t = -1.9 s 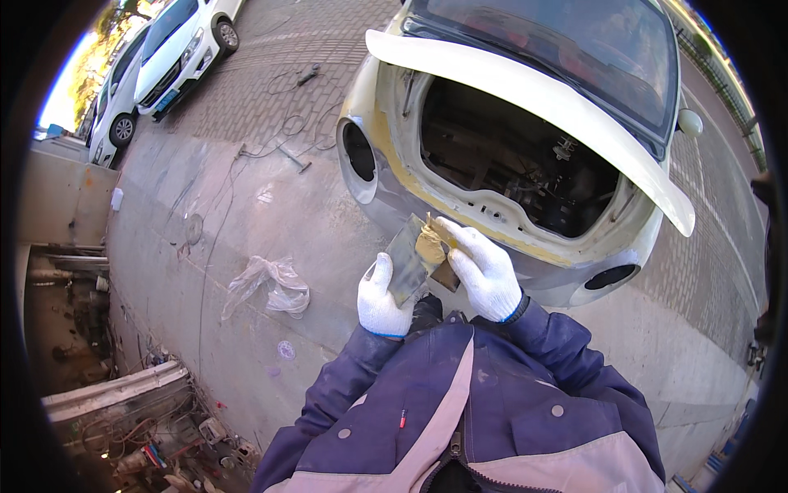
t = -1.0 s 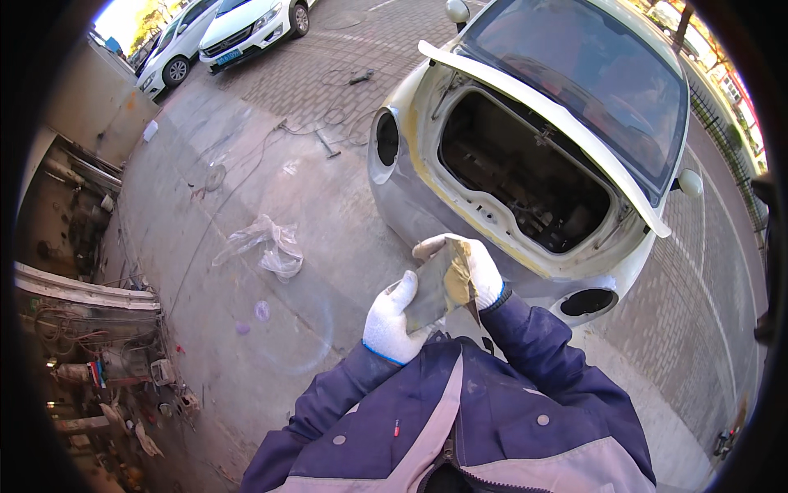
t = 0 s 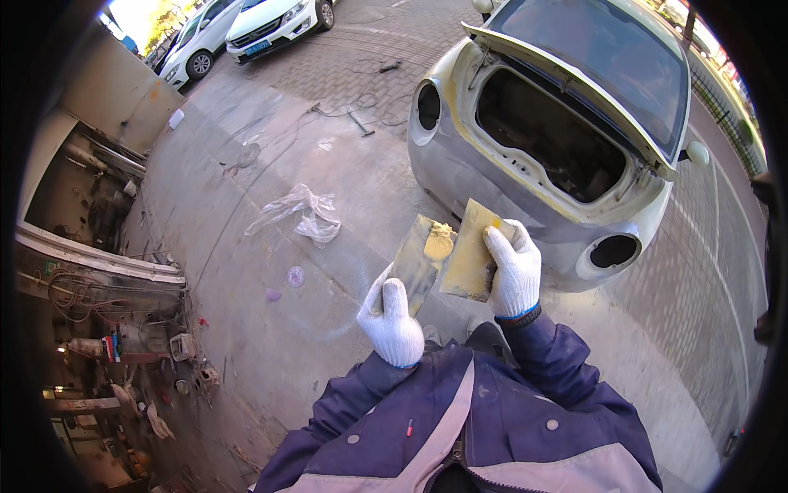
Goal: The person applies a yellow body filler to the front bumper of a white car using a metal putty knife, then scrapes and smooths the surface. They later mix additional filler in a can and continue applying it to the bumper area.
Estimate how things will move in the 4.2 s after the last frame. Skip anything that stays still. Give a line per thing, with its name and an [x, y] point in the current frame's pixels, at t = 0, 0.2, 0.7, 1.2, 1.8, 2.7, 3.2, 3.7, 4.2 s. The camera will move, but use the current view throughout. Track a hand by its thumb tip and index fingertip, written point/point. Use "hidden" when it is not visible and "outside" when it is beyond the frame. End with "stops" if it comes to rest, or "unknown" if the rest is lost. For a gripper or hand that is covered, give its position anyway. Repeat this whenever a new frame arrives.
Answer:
grey metal putty knife: [419, 261] [424, 271] [460, 291] [463, 300] [406, 312] [384, 324] [404, 304] [433, 311] [443, 287]
yellow filler spreader: [475, 251] [472, 254] [486, 302] [516, 242] [474, 299] [397, 352] [409, 335] [455, 263] [473, 264]
left hand: [388, 277]/[394, 262] [399, 293]/[400, 276] [450, 306]/[446, 289] [424, 312]/[447, 303] [372, 330]/[391, 314] [368, 357]/[384, 334] [387, 344]/[407, 327] [411, 328]/[415, 309] [425, 313]/[426, 290]
right hand: [490, 229]/[486, 224] [482, 229]/[478, 223] [487, 285]/[488, 278] [538, 226]/[527, 218] [475, 314]/[464, 294] [425, 359]/[403, 343] [433, 350]/[419, 327] [452, 282]/[449, 255] [481, 270]/[479, 253]

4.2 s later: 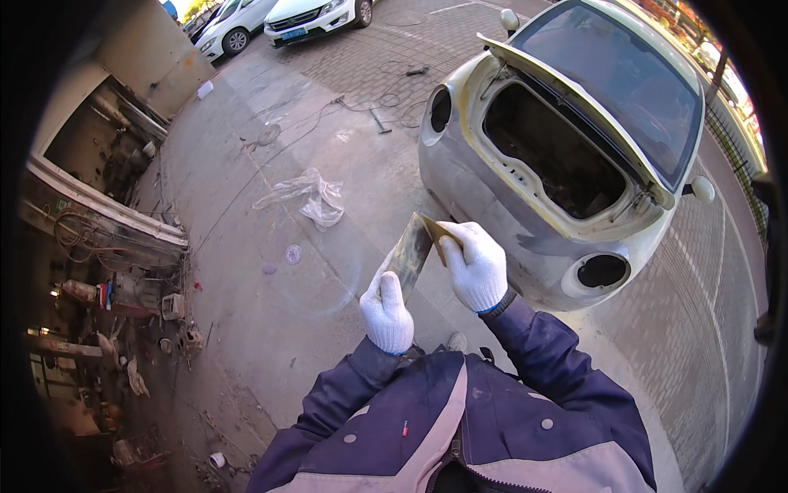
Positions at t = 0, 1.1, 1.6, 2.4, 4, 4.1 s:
grey metal putty knife: [409, 254] [398, 266] [386, 288] [340, 262] [285, 262] [282, 260]
yellow filler spreader: [437, 235] [420, 272] [394, 284] [428, 227] [270, 246] [267, 264]
left hand: [386, 272]/[395, 257] [406, 304]/[396, 272] [389, 323]/[382, 297] [334, 280]/[332, 267] [265, 279]/[277, 274] [264, 280]/[276, 275]
right hand: [444, 243]/[444, 226] [453, 283]/[427, 272] [415, 289]/[399, 278] [439, 203]/[431, 198] [287, 251]/[272, 243] [289, 257]/[274, 250]

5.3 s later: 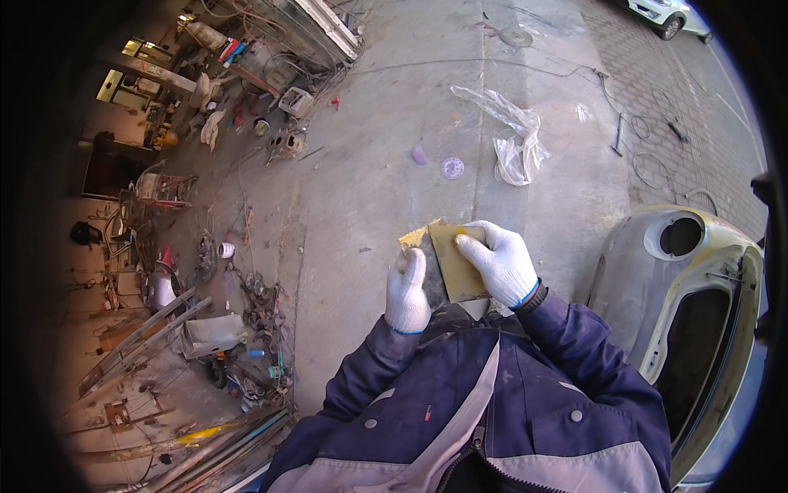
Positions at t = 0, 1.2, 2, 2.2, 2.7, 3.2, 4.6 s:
grey metal putty knife: [421, 256] [376, 239] [384, 227] [391, 254] [392, 279] [345, 266] [250, 175]
yellow filler spreader: [458, 261] [403, 243] [405, 227] [457, 201] [432, 209] [371, 204] [276, 144]
left hand: [413, 249]/[436, 238] [385, 254]/[413, 221] [371, 235]/[415, 216] [372, 228]/[411, 210] [382, 280]/[398, 270] [335, 268]/[350, 261] [241, 179]/[247, 182]
right hand: [462, 235]/[462, 230] [399, 215]/[403, 213] [412, 195]/[410, 196] [477, 179]/[467, 178] [442, 206]/[445, 184] [378, 205]/[380, 181] [272, 135]/[274, 138]

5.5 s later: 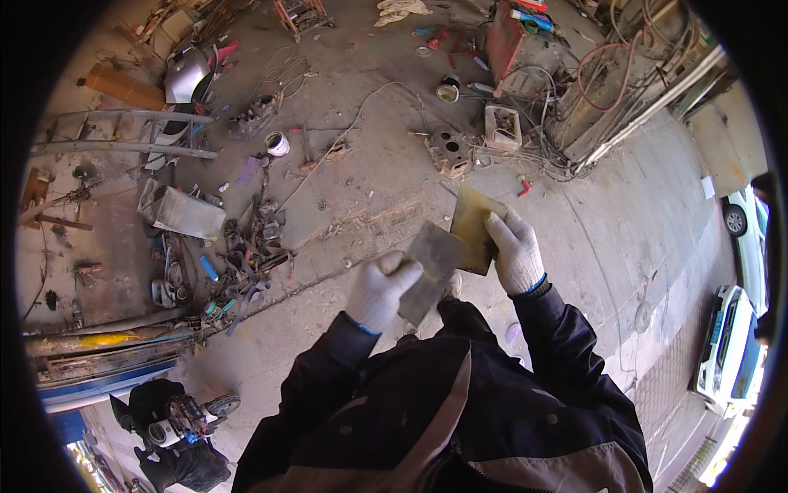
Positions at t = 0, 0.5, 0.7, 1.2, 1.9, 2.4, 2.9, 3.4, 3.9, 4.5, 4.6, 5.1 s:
grey metal putty knife: [427, 271] [429, 133] [470, 129] [373, 34] [320, 6] outside outside outside outside outside outside outside
yellow filler spreader: [474, 229] [466, 101] [464, 82] [416, 44] outside outside outside outside outside outside outside outside
left hand: [417, 268]/[413, 279] [417, 127]/[419, 138] [460, 118]/[464, 130] [369, 31]/[376, 39] [318, 6]/[316, 10] outside outside outside outside outside outside outside
right hand: [490, 217]/[477, 210] [475, 87]/[458, 87] [458, 63]/[429, 67] [407, 29]/[389, 42] outside outside outside outside outside outside outside outside

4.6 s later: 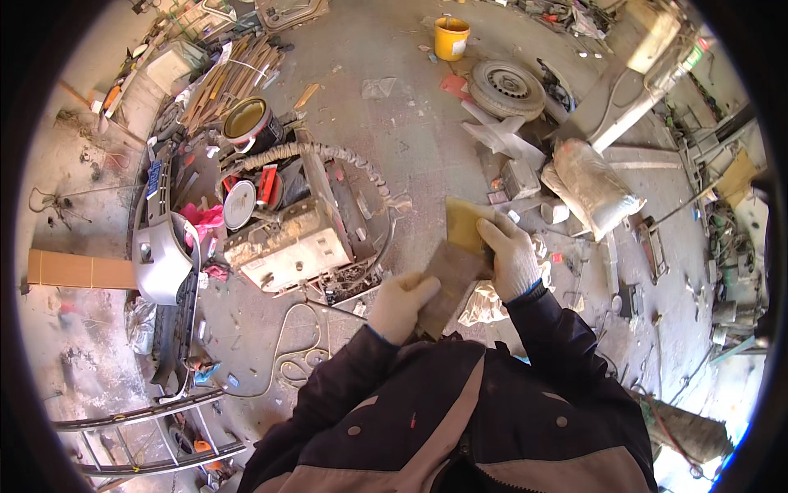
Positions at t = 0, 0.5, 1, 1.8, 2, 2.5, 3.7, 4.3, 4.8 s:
grey metal putty knife: [447, 286] [386, 152] [422, 111] [318, 69] [348, 70] [317, 63] [306, 72] [311, 70] [314, 68]
yellow filler spreader: [468, 230] [443, 167] [426, 68] [362, 44] [334, 42] [299, 44] [305, 54] [307, 55] [309, 60]
left hand: [435, 280]/[439, 290] [378, 153]/[377, 166] [411, 113]/[409, 119] [312, 69]/[318, 72] [341, 71]/[347, 79] [312, 65]/[316, 71] [310, 73]/[310, 78] [319, 70]/[316, 75] [330, 66]/[326, 70]
right hand: [485, 222]/[468, 213] [442, 151]/[438, 155] [426, 53]/[419, 62] [358, 41]/[353, 43] [337, 35]/[338, 41] [301, 36]/[305, 43] [299, 47]/[295, 53] [300, 48]/[295, 54] [301, 54]/[296, 62]

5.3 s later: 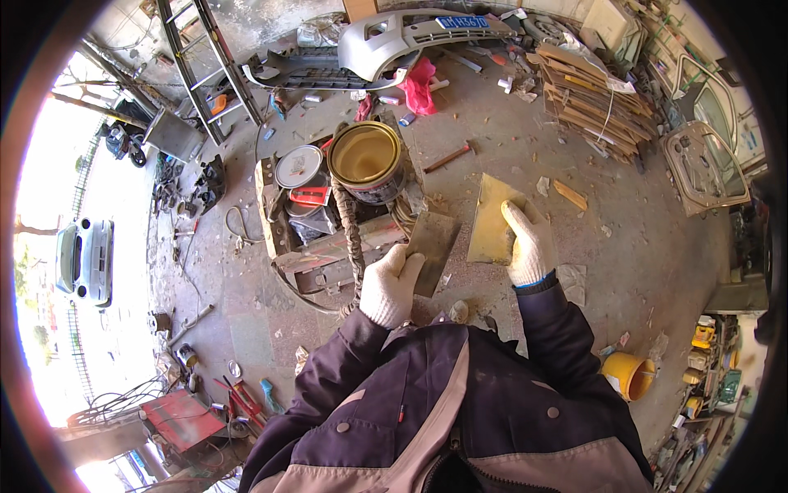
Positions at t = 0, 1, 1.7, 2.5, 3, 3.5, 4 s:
grey metal putty knife: [430, 251] [422, 260] [425, 252] [323, 253] [313, 203] [331, 179] [331, 176]
yellow filler spreader: [496, 219] [486, 214] [483, 230] [468, 205] [367, 139] [389, 156] [408, 171]
left hand: [420, 259]/[418, 258] [403, 249]/[418, 261] [417, 250]/[408, 258] [314, 259]/[301, 240] [349, 219]/[315, 195] [396, 185]/[327, 168] [393, 180]/[328, 162]
right hand: [504, 205]/[500, 203] [504, 202]/[494, 198] [484, 246]/[481, 228] [479, 212]/[470, 185] [380, 141]/[367, 138] [378, 164]/[378, 160] [384, 173]/[390, 171]

